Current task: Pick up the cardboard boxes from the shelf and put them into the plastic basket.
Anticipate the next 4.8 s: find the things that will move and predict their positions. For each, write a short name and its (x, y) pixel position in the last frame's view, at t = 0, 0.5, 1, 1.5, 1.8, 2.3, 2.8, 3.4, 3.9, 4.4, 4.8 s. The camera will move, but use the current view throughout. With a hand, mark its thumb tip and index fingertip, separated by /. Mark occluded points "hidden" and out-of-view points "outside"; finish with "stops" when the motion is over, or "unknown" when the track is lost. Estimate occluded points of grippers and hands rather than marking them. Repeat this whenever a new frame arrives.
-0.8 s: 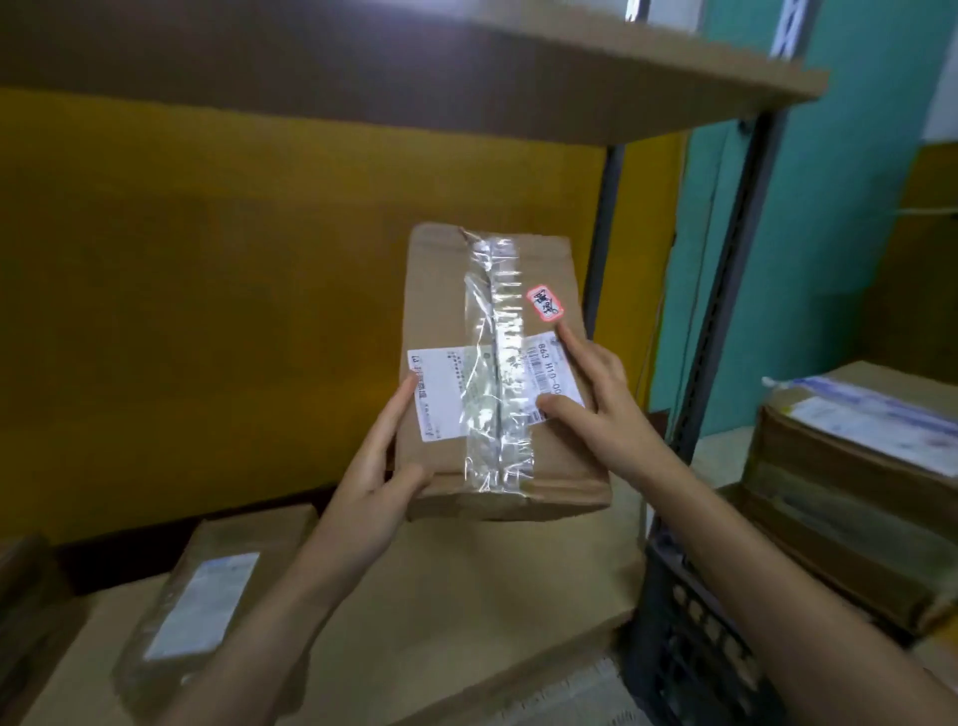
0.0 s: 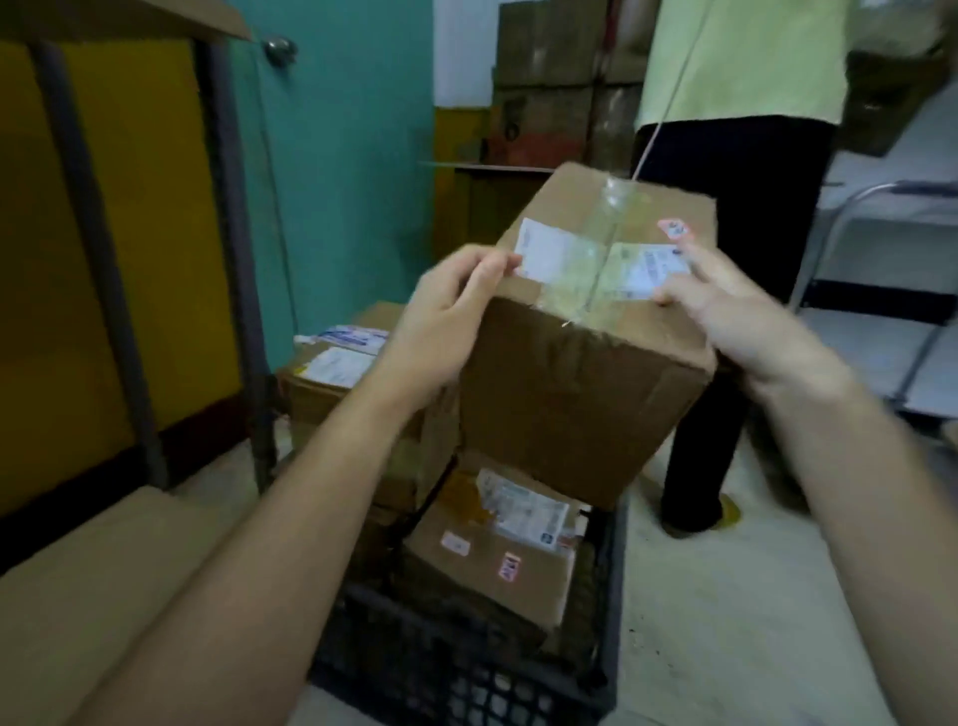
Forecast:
cardboard box with clear tape and white label: (591, 322) (543, 441) (530, 440) (551, 420) (528, 399) (542, 383) (554, 301) (607, 406) (533, 371) (510, 419) (493, 387)
left hand: (493, 248)/(526, 259) (504, 427)/(491, 392) (407, 466)/(401, 395) (413, 449)/(421, 404) (408, 409)/(401, 411) (463, 437)/(458, 397) (342, 304)/(343, 293) (510, 494)/(493, 451) (509, 440)/(485, 431) (493, 427)/(463, 417) (460, 405)/(457, 389)
right hand: (642, 280)/(650, 211) (562, 427)/(582, 389) (499, 398)/(523, 370) (575, 388)/(599, 403) (561, 380)/(588, 382) (549, 396)/(569, 374) (500, 375)/(476, 352) (566, 467)/(573, 429) (603, 401)/(588, 388) (578, 473)/(539, 504) (552, 444)/(548, 470)

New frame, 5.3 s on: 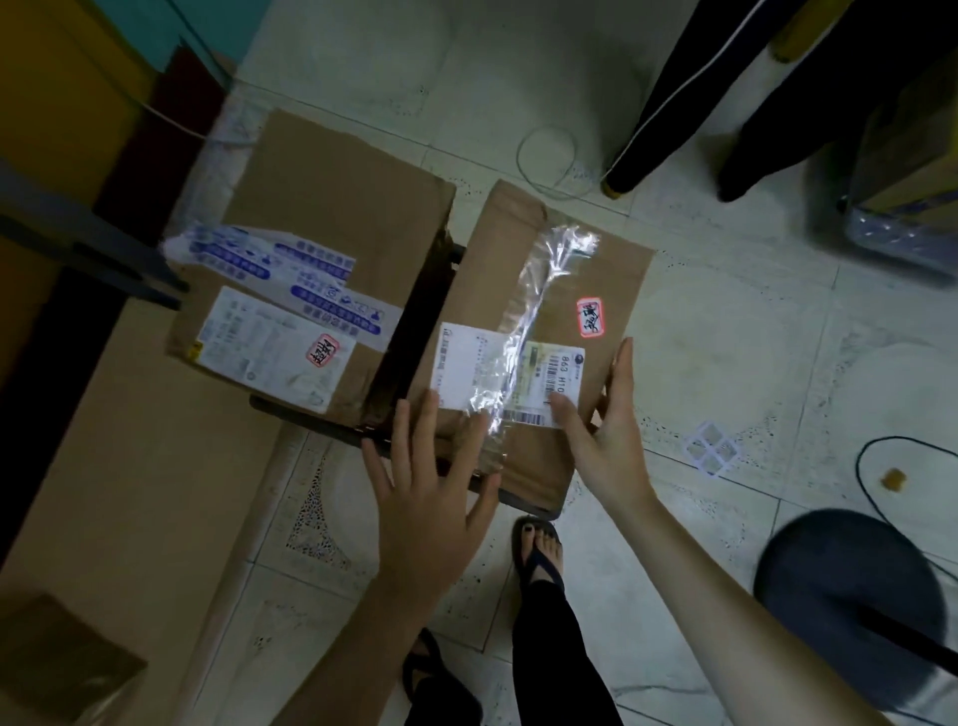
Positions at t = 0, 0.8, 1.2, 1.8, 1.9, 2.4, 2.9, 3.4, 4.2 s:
cardboard box with clear tape and white label: (524, 344) (510, 340) (524, 348) (510, 359) (521, 363) (550, 365) (579, 385) (466, 318) (587, 269)
left hand: (492, 468)/(477, 411) (453, 445)/(428, 390) (455, 431)/(437, 379) (428, 432)/(423, 367) (428, 437)/(430, 372) (464, 428)/(464, 369) (503, 448)/(499, 393) (398, 390)/(386, 355) (475, 375)/(467, 285)
right hand: (552, 392)/(625, 331) (464, 407)/(477, 346) (468, 412)/(480, 355) (526, 375)/(568, 307) (549, 370)/(612, 308) (564, 386)/(656, 335) (577, 420)/(661, 359) (479, 357)/(547, 272) (628, 311)/(718, 194)

